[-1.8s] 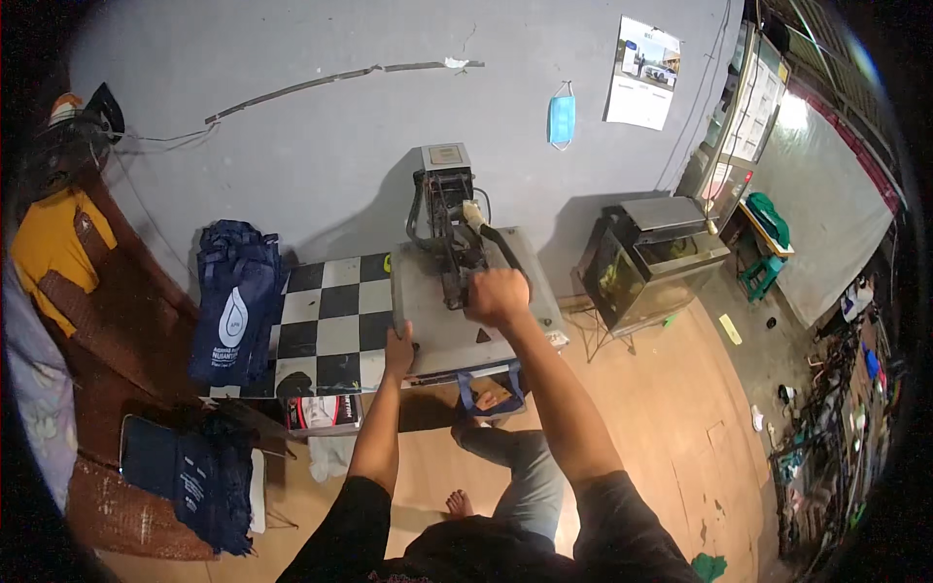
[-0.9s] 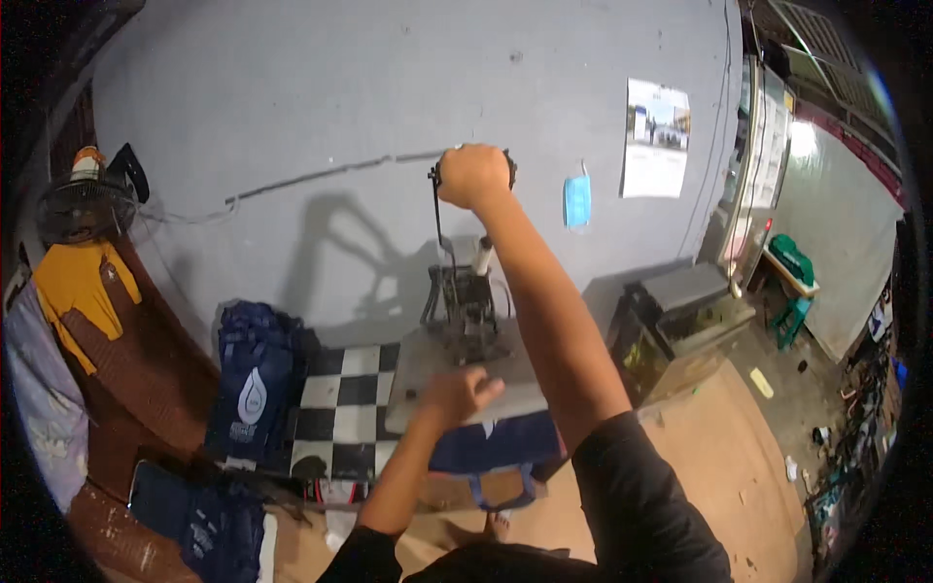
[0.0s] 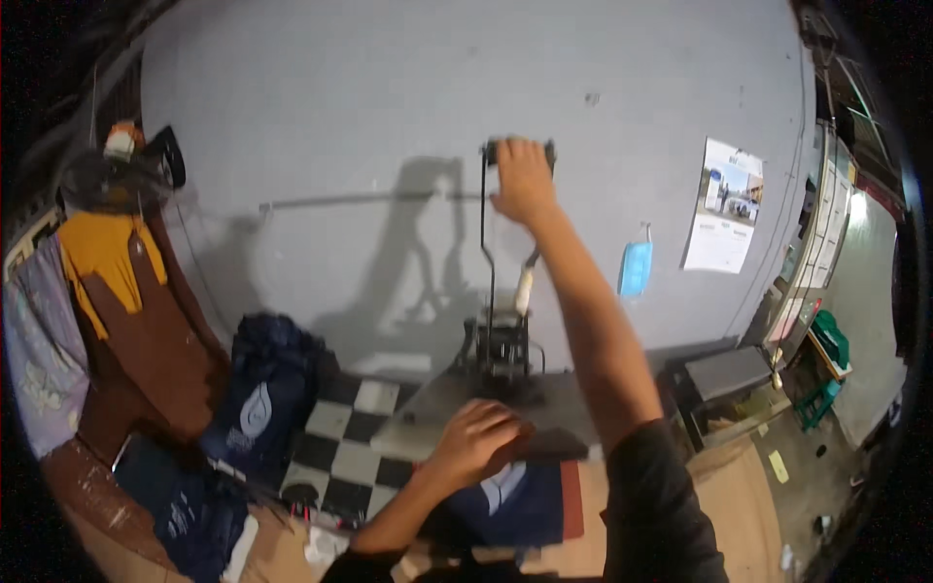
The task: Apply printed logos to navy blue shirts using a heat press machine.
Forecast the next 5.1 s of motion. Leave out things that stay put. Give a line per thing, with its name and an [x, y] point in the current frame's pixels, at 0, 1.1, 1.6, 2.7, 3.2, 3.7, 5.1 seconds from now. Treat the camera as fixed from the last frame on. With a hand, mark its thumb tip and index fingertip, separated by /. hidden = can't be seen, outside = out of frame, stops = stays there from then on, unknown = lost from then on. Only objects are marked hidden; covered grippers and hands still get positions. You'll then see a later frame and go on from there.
navy tote bag with white logo: [499, 498] [471, 521] outside [207, 554] [213, 467] [233, 411] [249, 407]
left hand: [519, 448]/[525, 431] outside outside [149, 528]/[153, 523] [154, 432]/[154, 432] [186, 374]/[184, 368] [213, 385]/[209, 370]
right hand: [499, 175]/[501, 143] outside/[493, 582] outside [217, 539]/[216, 532] [227, 457]/[232, 460] [235, 391]/[240, 391] [234, 408]/[242, 392]

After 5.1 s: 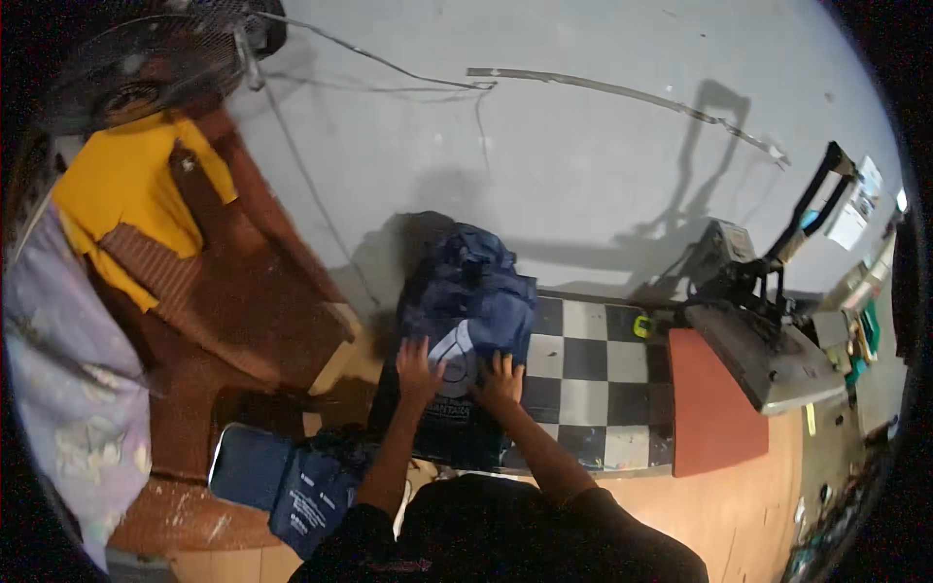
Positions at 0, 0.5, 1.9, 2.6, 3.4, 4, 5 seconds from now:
navy tote bag with white logo: [316, 498] [316, 498] [336, 506] [323, 518] [483, 484] [624, 545] [697, 429]
left hand: [440, 360]/[425, 337] [399, 499]/[388, 493] outside outside [363, 565]/[357, 549] [591, 579]/[613, 575] [728, 411]/[722, 405]
right hand: [475, 384]/[484, 358] [438, 418]/[442, 393] [298, 562]/[288, 557] [259, 544]/[258, 537] outside outside [790, 453]/[786, 458]

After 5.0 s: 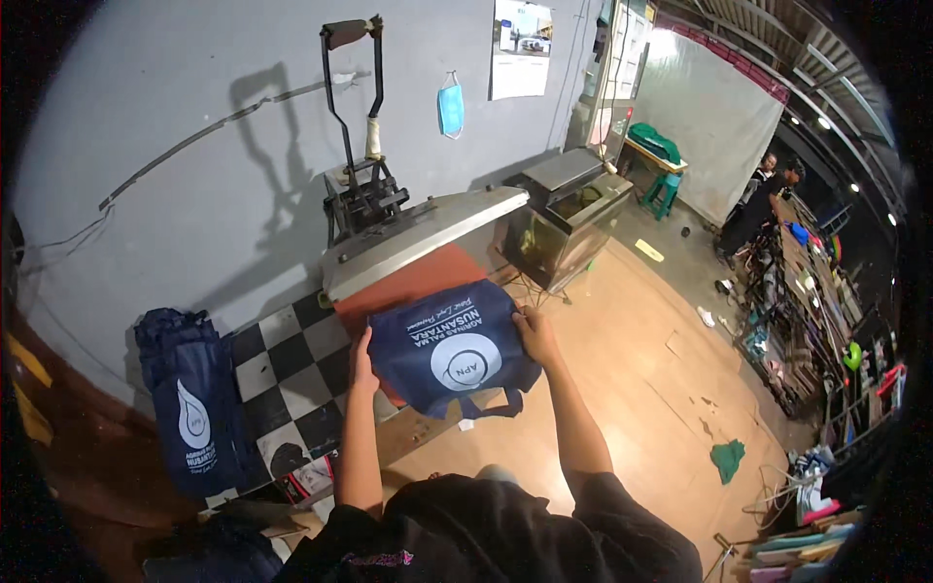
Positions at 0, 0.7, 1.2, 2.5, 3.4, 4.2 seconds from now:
navy tote bag with white logo: [455, 350] [468, 309] stops
left hand: [368, 328]/[375, 325] [425, 330]/[417, 326] [414, 331]/[408, 332] [438, 356]/[416, 338] [441, 379]/[440, 364] [447, 381]/[442, 363]
right hand: [516, 312]/[520, 320] [498, 257]/[500, 260] [500, 268]/[504, 269] [512, 295]/[515, 288] [519, 303]/[519, 296] [525, 301]/[526, 293]

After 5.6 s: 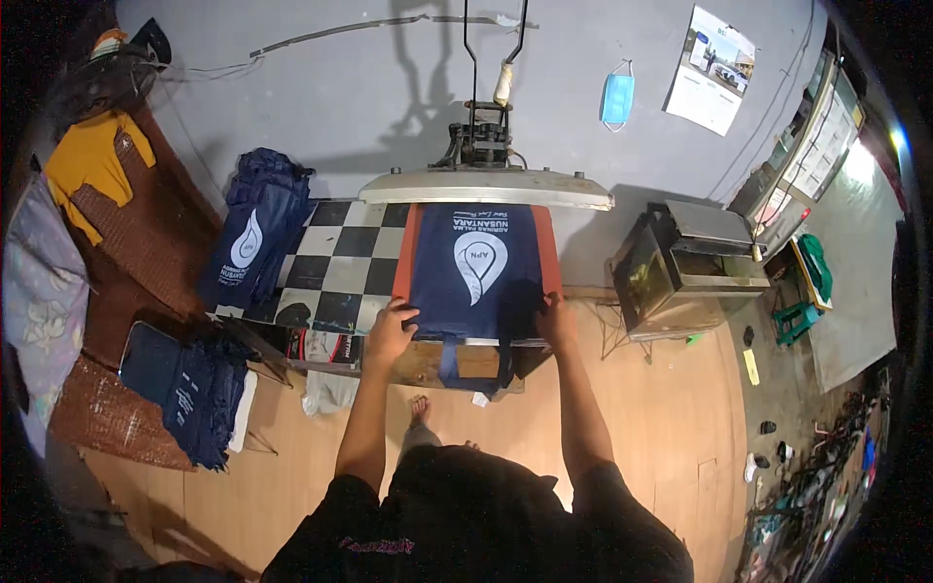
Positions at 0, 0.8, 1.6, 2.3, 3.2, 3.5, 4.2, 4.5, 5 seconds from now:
heat press top plate with lever handle: [484, 181] [484, 181] [484, 181] [481, 161] [470, 194] [468, 214] [472, 247] [478, 257] [480, 254]
navy tote bag with white logo: [477, 271] [476, 272] [476, 273] [473, 342] stops
left hand: [413, 327]/[414, 310] [406, 331]/[413, 314] [440, 330]/[427, 300] [505, 151]/[511, 138] [500, 203]/[482, 205] [488, 247]/[471, 232] [478, 295]/[478, 279] [406, 286]/[411, 278] [474, 232]/[453, 229]
right hand: [534, 308]/[547, 294] [537, 317]/[547, 313] [497, 326]/[518, 302] [553, 113]/[553, 93] outside [469, 2]/outside [468, 185]/[468, 177] [467, 284]/[471, 273] [467, 310]/[461, 299]

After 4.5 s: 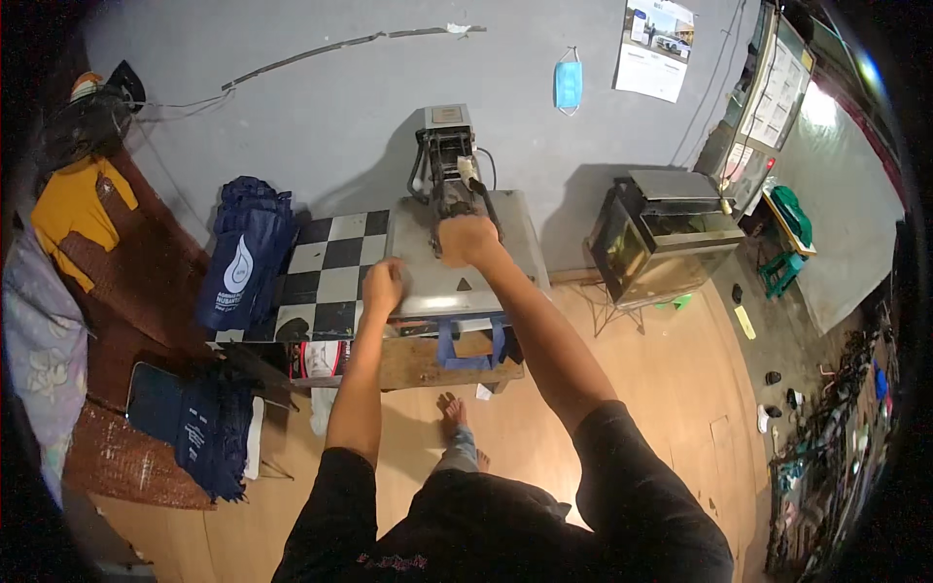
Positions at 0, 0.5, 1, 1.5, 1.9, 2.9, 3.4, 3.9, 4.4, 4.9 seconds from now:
left hand: [399, 269]/[403, 263] [454, 214]/[435, 216] [441, 229]/[442, 239] [403, 281]/[380, 258] [409, 324]/[380, 287] [446, 205]/[438, 215] [445, 221]/[440, 229] [438, 223]/[437, 235] stops
right hand: [453, 255]/[455, 247] [457, 281]/[450, 274] [452, 285]/[453, 282] [454, 273]/[457, 270] [452, 270]/[457, 272] [455, 271]/[457, 272] [454, 275]/[457, 274] [442, 277]/[448, 273] [444, 274]/[449, 266] [445, 266]/[448, 266]

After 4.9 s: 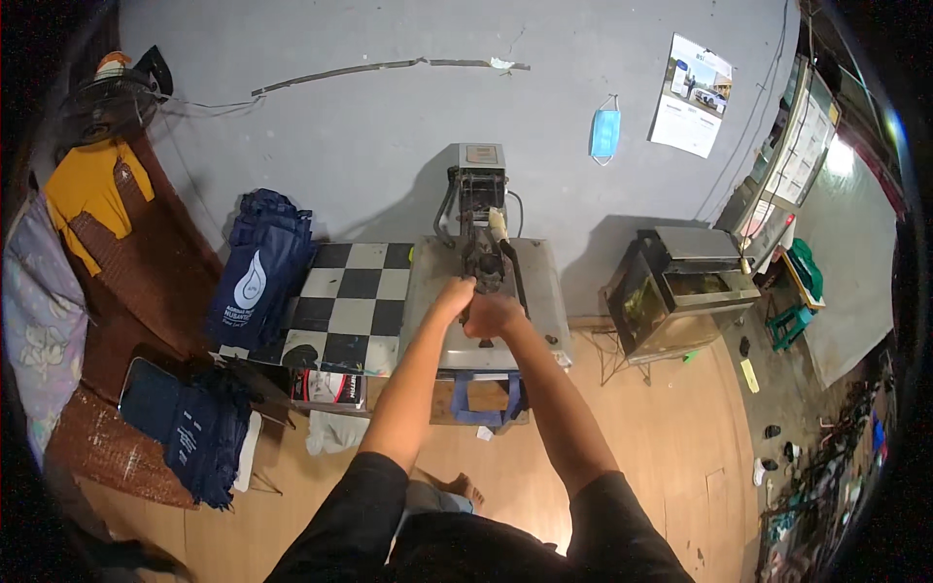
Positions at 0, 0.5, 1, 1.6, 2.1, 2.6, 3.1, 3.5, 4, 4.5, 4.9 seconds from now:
left hand: [472, 277]/[469, 291] [473, 275]/[469, 291] [478, 272]/[471, 297] [460, 277]/[449, 291] [468, 274]/[456, 284] [469, 278]/[457, 288] [474, 277]/[462, 286] [478, 276]/[463, 289] [470, 272]/[461, 289] [473, 278]/[463, 293] [471, 269]/[461, 283]
right hand: [473, 328]/[476, 327] [474, 325]/[476, 324] [474, 337]/[479, 329] [460, 343]/[467, 335] [474, 337]/[479, 330] [476, 339]/[481, 336] [475, 338]/[482, 332] [478, 340]/[480, 333] [473, 334]/[473, 323] [476, 340]/[477, 335] [473, 330]/[474, 319]

